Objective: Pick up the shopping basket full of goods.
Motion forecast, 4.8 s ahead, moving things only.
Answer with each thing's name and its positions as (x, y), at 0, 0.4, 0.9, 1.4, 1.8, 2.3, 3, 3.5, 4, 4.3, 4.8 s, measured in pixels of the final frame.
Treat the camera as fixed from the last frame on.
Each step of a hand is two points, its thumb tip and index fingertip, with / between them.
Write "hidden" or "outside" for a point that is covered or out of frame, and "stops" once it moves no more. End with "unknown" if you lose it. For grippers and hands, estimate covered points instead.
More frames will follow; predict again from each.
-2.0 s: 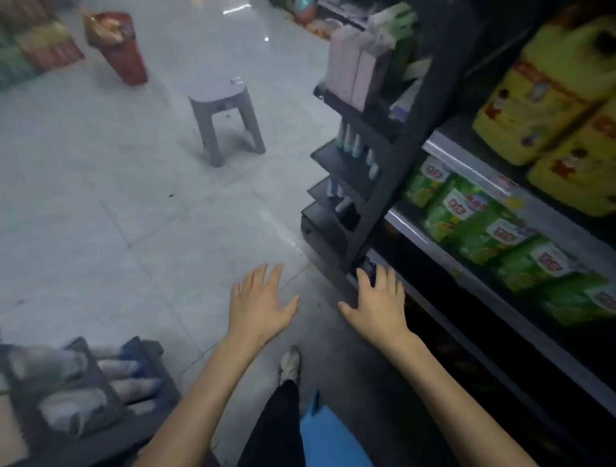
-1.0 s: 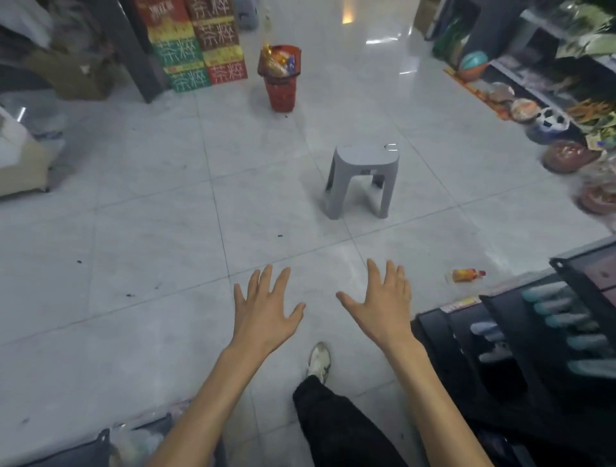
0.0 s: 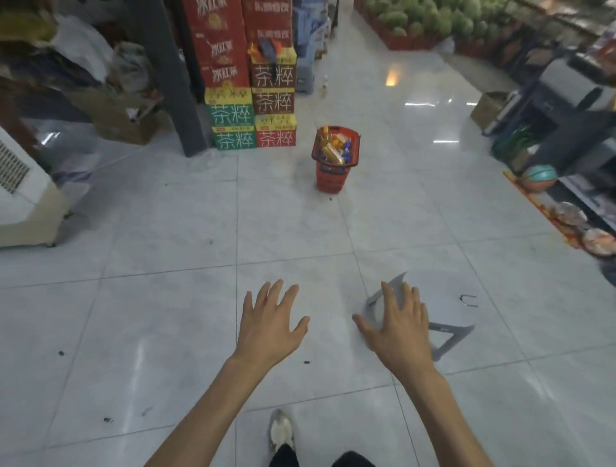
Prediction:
left hand: (306, 313)/(293, 281) (318, 235)/(308, 210) (343, 140)/(334, 124) (349, 111)/(341, 104) (358, 106)/(348, 103) (362, 99)/(348, 100) (346, 100)/(332, 103) (350, 127)/(342, 134) (333, 156)/(332, 162) (333, 164)/(332, 168) (331, 165)/(331, 170)
right hand: (356, 312)/(388, 281) (349, 230)/(381, 212) (367, 141)/(389, 128) (373, 112)/(388, 101) (375, 100)/(386, 92) (373, 85)/(375, 79) (354, 83)/(346, 79) (347, 105)/(338, 104) (337, 130)/(331, 126) (336, 133)/(335, 132) (337, 131)/(335, 131)

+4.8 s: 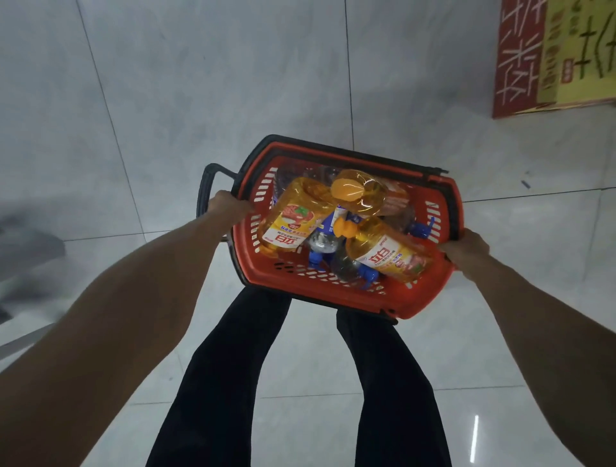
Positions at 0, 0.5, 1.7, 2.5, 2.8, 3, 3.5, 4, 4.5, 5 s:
red shopping basket: (345, 227) (283, 273) outside outside outside outside outside outside outside outside
left hand: (255, 206)/(244, 206) (61, 290)/(50, 304) unknown
right hand: (435, 249)/(444, 242) (459, 272)/(472, 253) unknown

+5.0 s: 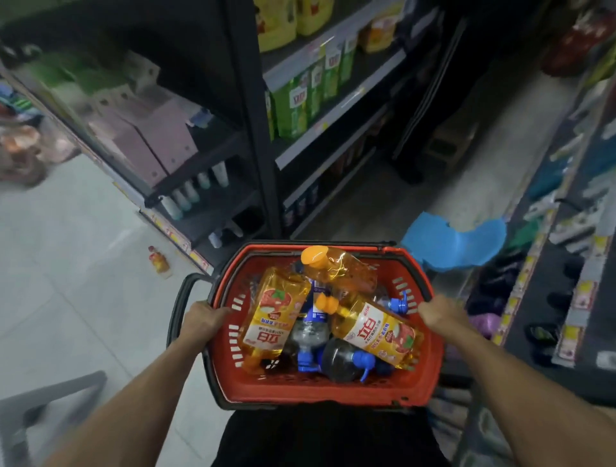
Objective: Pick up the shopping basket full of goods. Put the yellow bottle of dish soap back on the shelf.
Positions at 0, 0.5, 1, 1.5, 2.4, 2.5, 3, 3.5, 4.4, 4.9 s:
red shopping basket: (322, 325) (350, 252) (367, 259) (362, 256) (326, 276) (321, 282) (320, 281) (318, 279) (327, 287) (327, 287)
yellow dish soap pump bottle: (375, 331) (375, 331) (375, 331) (375, 331) (375, 331) (375, 331) (375, 331) (375, 331) (327, 254) (340, 248)
left hand: (236, 311)/(226, 318) (289, 277)/(281, 289) (340, 332)/(339, 346) (368, 330)/(375, 341) (336, 324)/(341, 332) (330, 327)/(334, 335) (330, 323)/(333, 336) (353, 275)/(344, 284) (324, 262)/(326, 271) (330, 266)/(331, 267)
right hand: (422, 306)/(430, 311) (403, 191)/(405, 193) (368, 172)/(373, 172) (347, 187)/(353, 185) (308, 230)/(302, 228) (306, 235)/(301, 233) (319, 243)/(312, 239) (334, 238)/(330, 238) (322, 255)/(313, 258) (347, 246)/(335, 249)

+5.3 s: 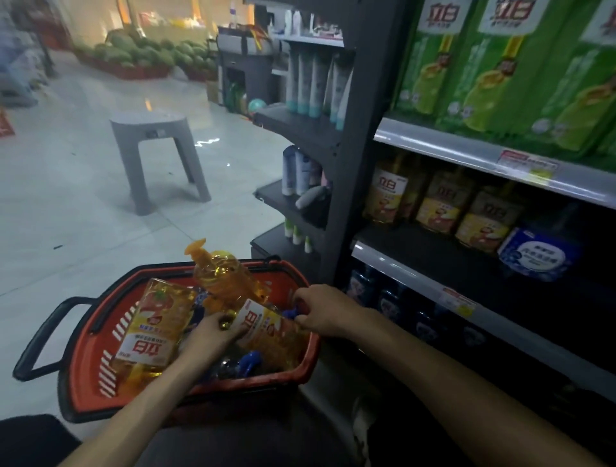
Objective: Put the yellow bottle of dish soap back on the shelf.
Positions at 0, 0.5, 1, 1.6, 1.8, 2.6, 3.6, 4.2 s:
yellow dish soap pump bottle: (265, 330) (264, 333) (260, 334) (260, 320) (270, 304) (345, 265) (432, 214) (421, 208)
left hand: (245, 329)/(239, 322) (257, 328)/(235, 328) (255, 319)/(233, 322) (247, 315)/(228, 299) (256, 297)/(237, 279) (353, 285)/(344, 254) (437, 220)/(437, 195) (425, 205)/(418, 184)
right hand: (293, 316)/(297, 306) (285, 327)/(282, 312) (256, 343)/(264, 310) (253, 337)/(261, 307) (265, 324)/(273, 288) (350, 286)/(363, 251) (431, 226)/(459, 214) (425, 213)/(447, 202)

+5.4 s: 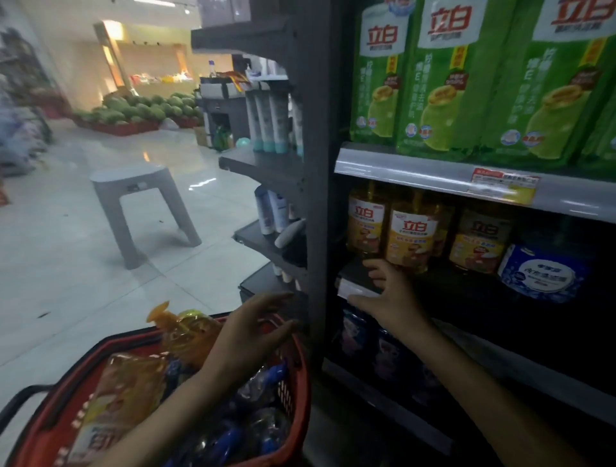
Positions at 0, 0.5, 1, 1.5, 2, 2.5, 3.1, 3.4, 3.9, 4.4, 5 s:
yellow dish soap pump bottle: (193, 337) (193, 337) (201, 344) (194, 340) (192, 342) (214, 345) (252, 369) (255, 348) (317, 343) (343, 341) (331, 338)
left hand: (295, 324)/(292, 293) (220, 403)/(220, 371) (209, 424)/(206, 413) (203, 443)/(199, 441) (193, 442)/(192, 433) (176, 347)/(177, 343) (221, 329)/(243, 328) (220, 312)/(251, 323) (298, 317)/(302, 304) (367, 340)/(334, 300) (311, 295)/(339, 298)
right hand: (345, 300)/(362, 264) (271, 352)/(266, 314) (207, 379)/(206, 339) (167, 364)/(199, 324) (164, 361)/(190, 324) (183, 347)/(212, 306) (214, 333)/(243, 320) (261, 304)/(250, 320) (318, 366)/(326, 316) (337, 343)/(348, 312) (345, 372)/(334, 334)

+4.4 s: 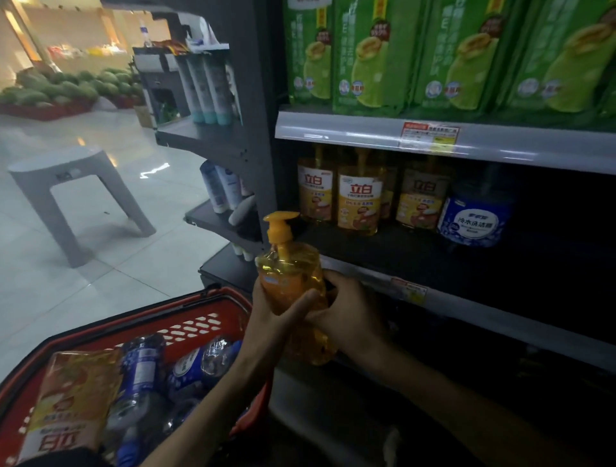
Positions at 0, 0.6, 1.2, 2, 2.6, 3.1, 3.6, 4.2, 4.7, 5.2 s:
yellow dish soap pump bottle: (296, 300) (282, 297) (394, 241) (421, 204) (418, 199) (419, 203) (417, 207) hidden hidden hidden
left hand: (317, 295)/(288, 265) (256, 257)/(291, 262) (375, 246)/(368, 231) (408, 211)/(407, 200) (406, 217)/(402, 193) (396, 239)/(390, 222) (269, 317)/(264, 268) (91, 427)/(91, 386) (51, 455)/(16, 413) (64, 458)/(13, 435)
right hand: (290, 303)/(300, 274) (299, 329)/(288, 296) (363, 271)/(394, 241) (407, 222)/(435, 205) (406, 217)/(433, 201) (395, 246)/(411, 225) (295, 299)/(310, 250) (159, 405)/(146, 371) (84, 405)/(21, 387) (80, 414)/(34, 399)

